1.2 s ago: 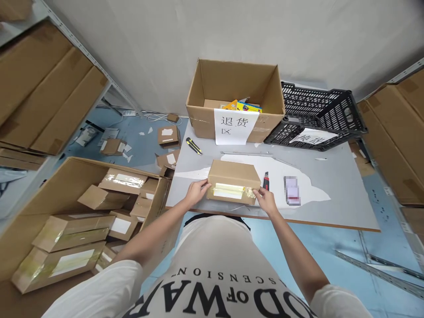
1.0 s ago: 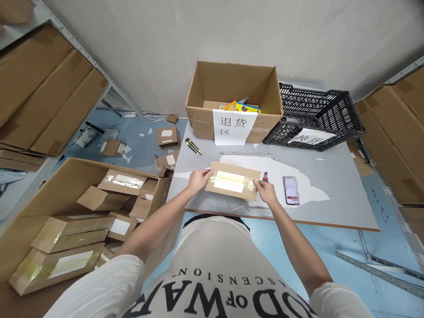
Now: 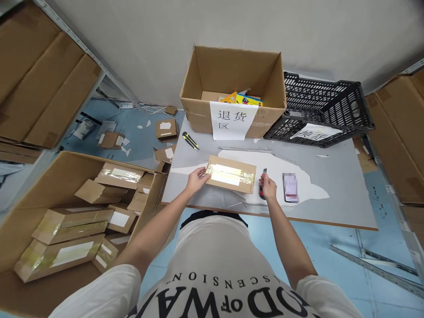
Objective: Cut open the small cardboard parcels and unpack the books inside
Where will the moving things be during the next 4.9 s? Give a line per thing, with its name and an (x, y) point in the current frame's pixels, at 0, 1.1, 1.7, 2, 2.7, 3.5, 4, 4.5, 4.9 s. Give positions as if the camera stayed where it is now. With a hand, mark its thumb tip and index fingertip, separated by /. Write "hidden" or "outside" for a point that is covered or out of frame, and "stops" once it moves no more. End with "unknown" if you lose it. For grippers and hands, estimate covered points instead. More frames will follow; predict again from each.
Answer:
red and black utility knife: (263, 184) (254, 163) (196, 172) (198, 168) (215, 167) (258, 175) (264, 181) (276, 180) (277, 179)
left hand: (211, 175)/(206, 167) (218, 194)/(221, 181) (217, 187)/(222, 179) (217, 187)/(222, 179) (217, 187)/(221, 179) (217, 187)/(221, 180) (217, 188)/(222, 181) (216, 185)/(220, 177) (224, 188)/(224, 171)
right hand: (263, 177)/(259, 179) (259, 171)/(257, 156) (233, 173)/(219, 167) (234, 173)/(219, 168) (240, 173)/(227, 170) (285, 184)/(263, 179) (291, 191)/(266, 182) (292, 194)/(282, 181) (273, 187)/(273, 180)

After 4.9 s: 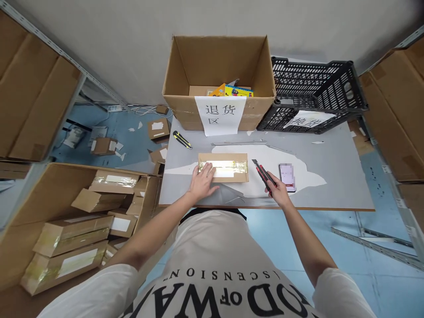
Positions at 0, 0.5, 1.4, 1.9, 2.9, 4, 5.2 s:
red and black utility knife: (264, 175) (259, 176) (262, 179) (265, 183) (266, 179) (253, 152) (253, 179)
left hand: (218, 186)/(216, 168) (221, 186)/(217, 156) (221, 186)/(218, 156) unknown
right hand: (268, 180)/(268, 172) (263, 180)/(263, 172) (266, 183)/(263, 174) (269, 189)/(265, 180) (266, 185)/(272, 176) (254, 151)/(253, 152) (257, 182)/(254, 178)

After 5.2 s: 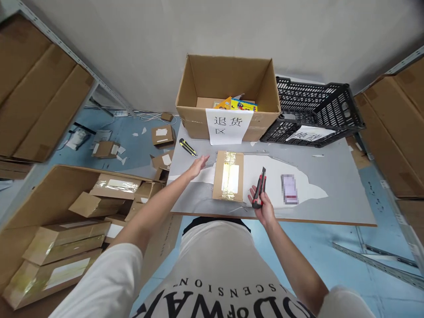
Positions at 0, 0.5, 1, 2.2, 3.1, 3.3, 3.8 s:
red and black utility knife: (259, 189) (250, 200) (262, 182) stops
left hand: (203, 155)/(210, 155) (217, 143)/(223, 151) unknown
right hand: (262, 192)/(259, 188) (253, 202)/(247, 196) (264, 184)/(259, 179) (264, 192)/(265, 183) (262, 192)/(264, 182) (262, 193)/(263, 183) (266, 191)/(264, 181)

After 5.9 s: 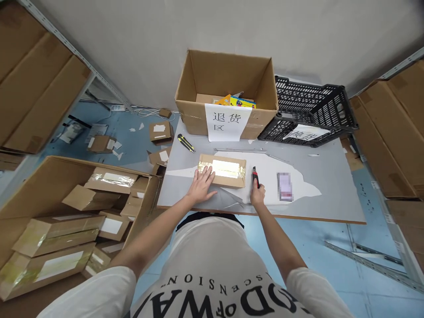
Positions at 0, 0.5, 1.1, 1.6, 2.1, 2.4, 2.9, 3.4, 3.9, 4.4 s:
left hand: (217, 192)/(216, 173) (216, 195)/(215, 177) (216, 196)/(217, 178) (216, 197)/(217, 178) (215, 198)/(217, 178) (215, 199)/(217, 179) (209, 191)/(210, 168) (197, 182)/(206, 160) (197, 181)/(206, 160) (206, 175)/(212, 175)

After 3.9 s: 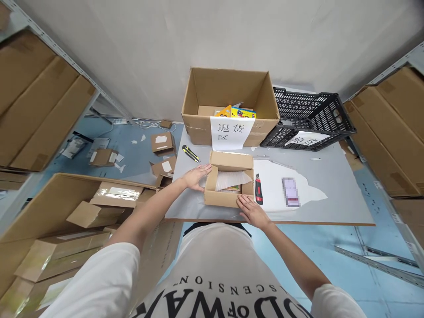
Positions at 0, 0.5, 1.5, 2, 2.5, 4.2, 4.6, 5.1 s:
translucent white foam sleeve: (231, 179) (231, 179) (231, 179) (231, 179) (231, 179) (224, 180) (233, 182) (238, 174)
small peach-colored book: (234, 188) (234, 188) (234, 188) (234, 188) (234, 188) (230, 187) (231, 180) (236, 177)
left hand: (205, 192)/(212, 170) (214, 185)/(219, 184) (225, 195)/(216, 181) (218, 205)/(206, 173) (220, 201)/(205, 175) (227, 204)/(219, 182) (225, 188)/(218, 179) (227, 170)/(222, 161)
right hand: (241, 214)/(234, 203) (248, 192)/(240, 193) (243, 191)/(247, 183) (243, 203)/(255, 178) (246, 202)/(257, 176) (228, 179)/(228, 177) (239, 178)/(237, 173) (249, 175)/(245, 168)

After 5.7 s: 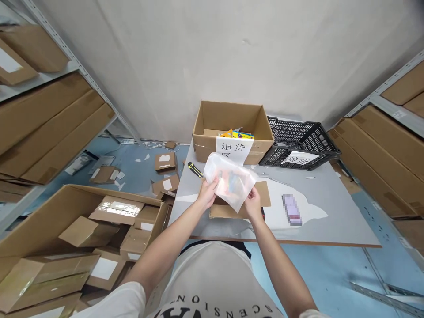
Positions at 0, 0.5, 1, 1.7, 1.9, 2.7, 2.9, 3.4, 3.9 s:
translucent white foam sleeve: (230, 181) (209, 173) (198, 173) (180, 174) stops
small peach-colored book: (231, 185) (234, 192) (247, 188) (247, 178) (244, 180) (240, 178) (241, 181) (244, 183) (243, 177)
left hand: (219, 177)/(219, 175) (199, 170)/(199, 169) unknown
right hand: (240, 192)/(244, 186) (243, 197)/(243, 192) (253, 200)/(256, 197) (246, 194)/(247, 185) (254, 192)/(252, 185) (240, 207)/(239, 197) (250, 198)/(253, 185) (255, 195)/(252, 189) (246, 200)/(246, 190)

